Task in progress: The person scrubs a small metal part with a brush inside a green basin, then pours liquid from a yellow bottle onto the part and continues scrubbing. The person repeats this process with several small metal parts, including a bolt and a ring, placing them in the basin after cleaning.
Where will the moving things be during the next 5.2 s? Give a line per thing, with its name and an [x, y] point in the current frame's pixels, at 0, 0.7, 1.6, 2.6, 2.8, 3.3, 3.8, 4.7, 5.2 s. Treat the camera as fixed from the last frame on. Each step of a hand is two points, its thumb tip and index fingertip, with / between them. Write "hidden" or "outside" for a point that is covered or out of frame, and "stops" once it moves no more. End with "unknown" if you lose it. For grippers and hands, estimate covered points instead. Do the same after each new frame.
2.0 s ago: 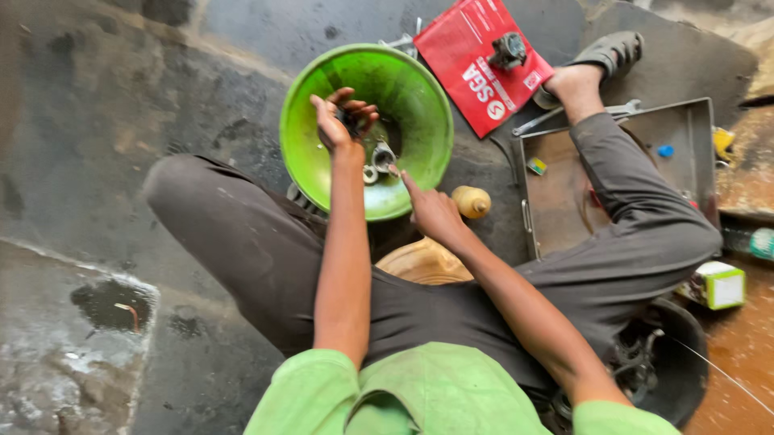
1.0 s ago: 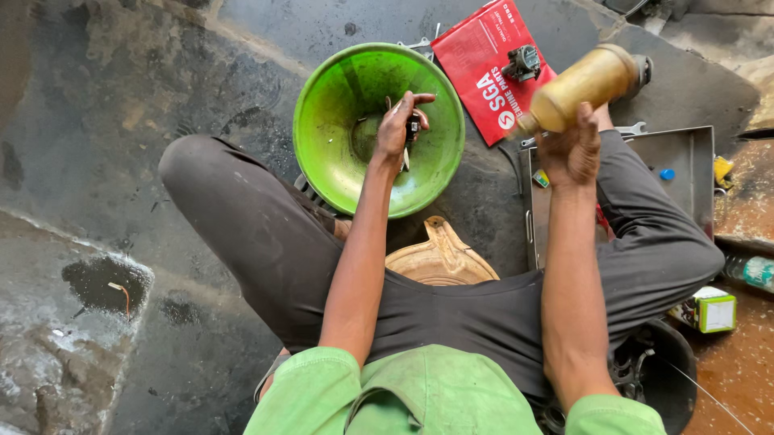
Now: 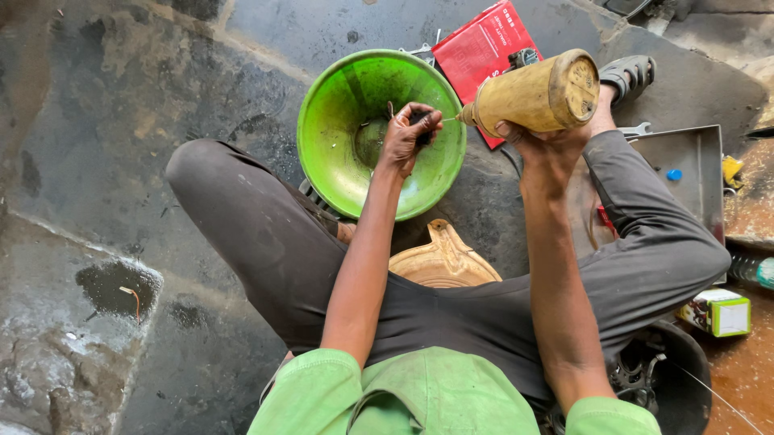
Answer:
yellow squeeze bottle: [532, 95] [527, 97] [518, 101] [504, 101] [501, 102] [494, 106] [496, 104] [515, 100] [539, 107]
left hand: [439, 111]/[433, 105] [403, 94]/[445, 98] [432, 114]/[441, 101] [423, 101]/[425, 94] [415, 93]/[422, 87] [405, 98]/[422, 94] [426, 137]/[424, 92] [426, 109]/[441, 106] [433, 127]/[435, 103]
right hand: [497, 124]/[537, 87] [490, 128]/[530, 92] [477, 124]/[521, 90] [465, 126]/[511, 91] [463, 128]/[507, 92] [458, 132]/[501, 92] [462, 133]/[504, 92] [478, 124]/[515, 90] [526, 114]/[554, 95]

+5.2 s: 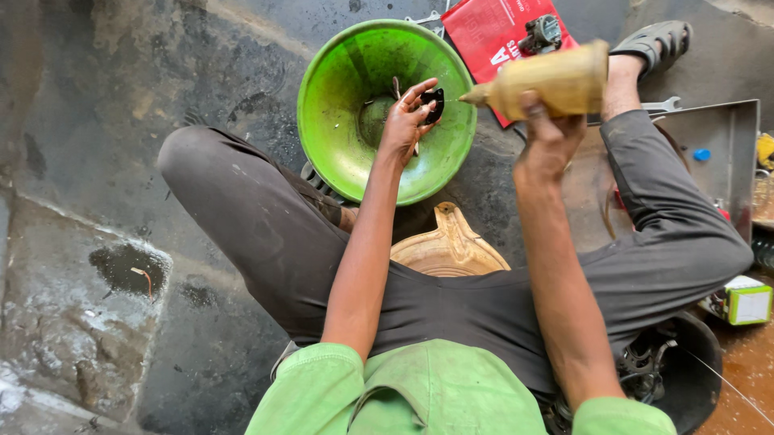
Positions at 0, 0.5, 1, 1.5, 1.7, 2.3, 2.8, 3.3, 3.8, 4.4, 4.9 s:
yellow squeeze bottle: [544, 85] [475, 181] stops
small black flange part: [432, 104] [427, 137] [441, 130] [510, 89] [514, 78] [515, 96] stops
worn toothbrush: [398, 91] [398, 91] [398, 91] [398, 91] [398, 91] [411, 89] [419, 127] [426, 125] [401, 133] [395, 162] [384, 158]
metal carburetor float bowl: hidden hidden [402, 119] [402, 119] [402, 119] [380, 102] [368, 94] [387, 116] [401, 112] [405, 112] [389, 111]
left hand: [430, 107]/[433, 81] [426, 133]/[413, 113] [441, 115]/[427, 96] [389, 103]/[373, 101] [417, 128]/[388, 105] [365, 100]/[371, 92] [347, 95]/[372, 84] [352, 96]/[384, 92] [366, 92]/[392, 87] [381, 89]/[406, 94] [351, 81]/[391, 77]
right hand: [527, 96]/[559, 74] [467, 182]/[501, 151] [436, 134]/[443, 106] [491, 86]/[519, 81] [502, 76]/[520, 65] [413, 112]/[422, 110] [429, 146]/[431, 146] [439, 150]/[435, 108] [424, 166]/[409, 124] [419, 183]/[401, 139] [405, 173]/[398, 126]

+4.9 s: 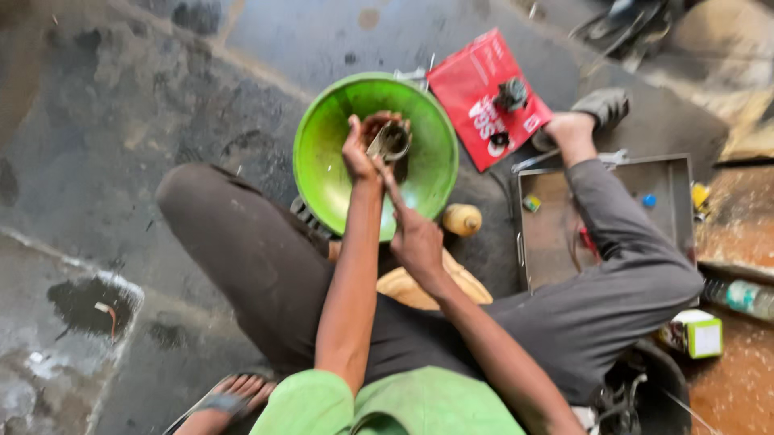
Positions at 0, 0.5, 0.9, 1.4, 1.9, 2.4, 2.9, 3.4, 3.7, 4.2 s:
worn toothbrush: [389, 181] [421, 143] [412, 167] [394, 154] [412, 170] [436, 162] [458, 161] [422, 165] [413, 182] [420, 184]
metal carburetor float bowl: [391, 140] [394, 144] [395, 124] [397, 135] [400, 139] [410, 147] [423, 145] [412, 148] [401, 149] [416, 156]
left hand: [355, 110]/[394, 109] [349, 115]/[388, 111] [362, 111]/[381, 96] [372, 107]/[404, 121] [381, 97]/[410, 125] [387, 103]/[413, 129] [440, 119]/[434, 150] [418, 118]/[423, 147] [377, 126]/[407, 139] [406, 126]/[425, 146]
right hand: [406, 198]/[404, 152] [431, 175]/[431, 135] [418, 190]/[411, 152] [408, 190]/[402, 148] [429, 204]/[421, 167] [456, 202]/[448, 163] [473, 177]/[439, 155] [458, 203]/[428, 168] [410, 207]/[410, 168] [426, 200]/[414, 203]

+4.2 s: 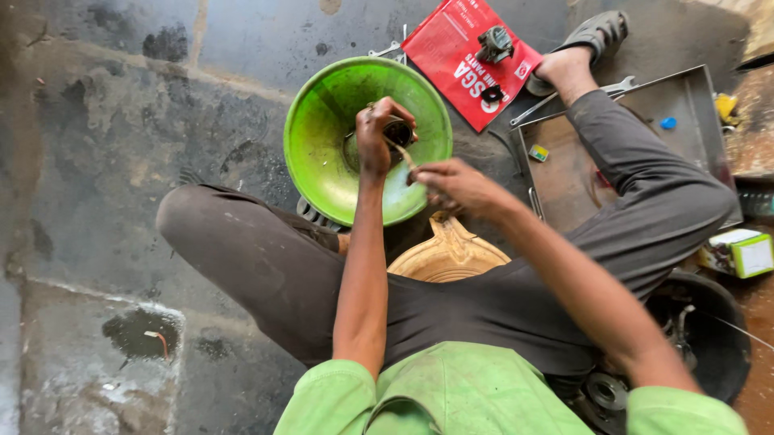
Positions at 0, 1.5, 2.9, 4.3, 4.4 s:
worn toothbrush: [408, 158] [403, 161] [389, 117] [390, 136] [395, 112]
metal carburetor float bowl: [397, 130] [380, 128] [383, 124] [383, 117] [393, 117]
left hand: [380, 102]/[405, 119] [363, 105]/[385, 114] [355, 87]/[387, 86] [364, 93]/[391, 103] [366, 96]/[396, 108]
right hand: [418, 174]/[408, 180] [408, 152]/[399, 169] [409, 147]/[393, 106] [415, 177]/[398, 123] [412, 178]/[396, 121]

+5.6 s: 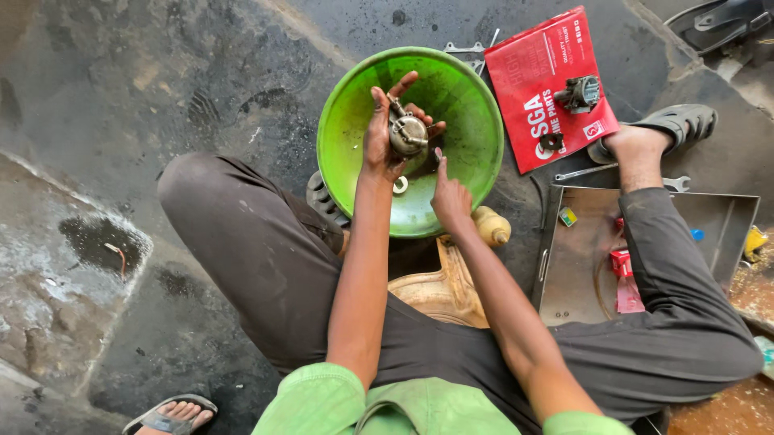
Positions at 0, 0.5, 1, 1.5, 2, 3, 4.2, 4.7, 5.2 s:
worn toothbrush: [440, 162] [448, 168] [440, 184] [446, 187] [448, 197] [447, 155] [456, 165] [443, 184] [456, 186]
metal carburetor float bowl: [409, 133] [421, 159] [425, 162] [431, 172] [426, 176] [400, 145] [472, 147] [450, 151] [465, 168]
left hand: [369, 94]/[409, 79] [426, 112]/[445, 133] [421, 117]/[444, 136] [431, 125]/[452, 143] [424, 123]/[444, 142] [370, 101]/[405, 110] [427, 119]/[458, 120] [414, 116]/[448, 133] [442, 134]/[481, 165]
right hand: [441, 195]/[443, 158] [463, 207]/[459, 165] [445, 216]/[459, 172] [449, 217]/[464, 171] [451, 232]/[460, 181] [457, 193]/[451, 152] [449, 216]/[451, 172] [446, 237]/[454, 192] [454, 233]/[462, 182]

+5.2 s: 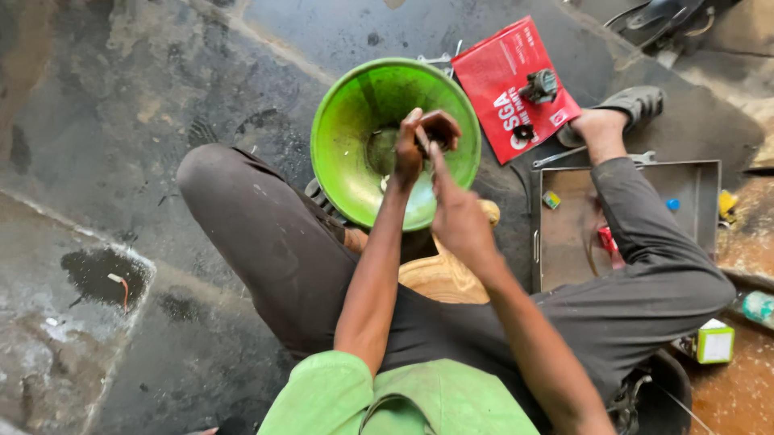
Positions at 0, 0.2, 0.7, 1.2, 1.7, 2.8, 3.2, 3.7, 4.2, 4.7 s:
worn toothbrush: [429, 147] [424, 150] [426, 160] [417, 172] [426, 132] [421, 156] [427, 122] [433, 129] [428, 134] [435, 146]
metal carburetor float bowl: [435, 133] [423, 132] [420, 137] [409, 131] [423, 121] [399, 115] [414, 125] [416, 131] [413, 140] [408, 140]
left hand: [411, 103]/[450, 130] [414, 106]/[445, 117] [388, 94]/[426, 112] [375, 95]/[418, 105] [400, 105]/[410, 90] [367, 81]/[394, 82] [411, 92]/[423, 104] [407, 93]/[422, 111] [414, 92]/[440, 114] [415, 91]/[442, 116]
right hand: [433, 193]/[433, 142] [440, 200]/[431, 144] [446, 215]/[426, 154] [438, 221]/[426, 165] [421, 189]/[426, 134] [432, 185]/[422, 146] [436, 176]/[436, 129] [437, 184]/[439, 137] [440, 178]/[436, 133] [457, 189]/[447, 141]

